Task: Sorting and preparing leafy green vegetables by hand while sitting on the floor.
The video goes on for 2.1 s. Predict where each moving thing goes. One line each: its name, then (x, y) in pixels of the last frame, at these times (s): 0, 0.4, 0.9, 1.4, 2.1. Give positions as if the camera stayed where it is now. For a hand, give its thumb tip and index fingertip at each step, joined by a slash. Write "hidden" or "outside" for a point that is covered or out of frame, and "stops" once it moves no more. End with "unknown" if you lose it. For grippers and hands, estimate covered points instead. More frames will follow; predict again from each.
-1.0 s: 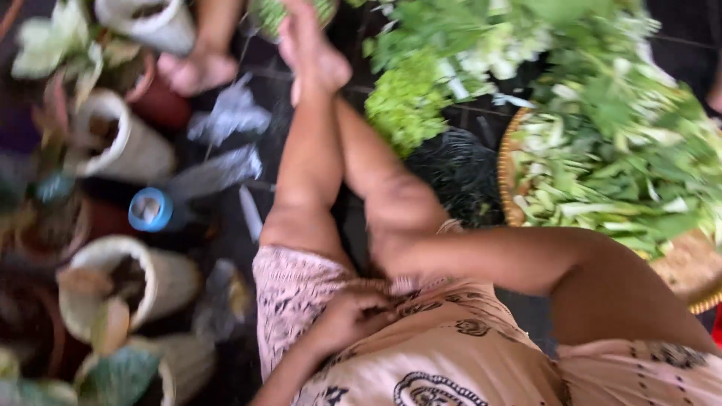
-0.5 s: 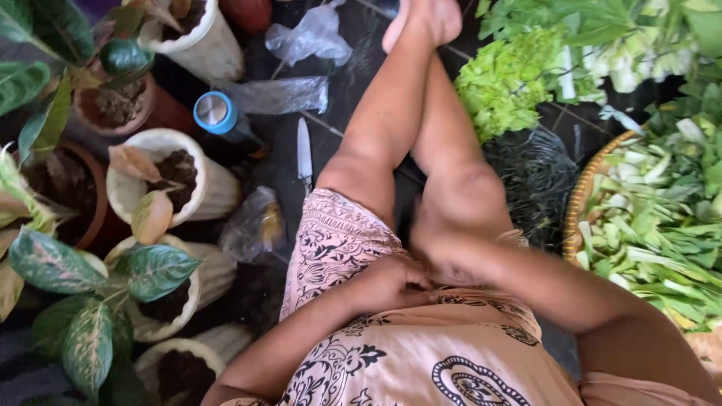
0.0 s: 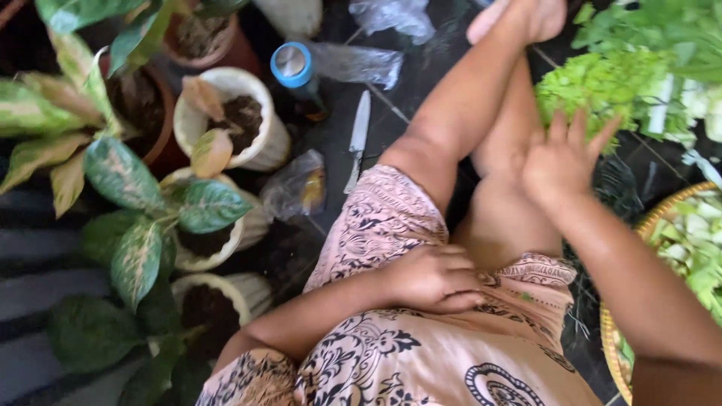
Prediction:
clear plastic bag with yellow food: (296, 186) (296, 186) (293, 191) (315, 178) (491, 213)
left hand: (481, 297)/(472, 291) (450, 264)/(454, 242) (334, 194)/(323, 170) (316, 196)/(320, 181) (464, 195)/(478, 195)
right hand: (521, 143)/(530, 125) (456, 287)/(440, 288) (535, 212)/(524, 178) (473, 255)/(475, 241) (572, 246)/(577, 240)

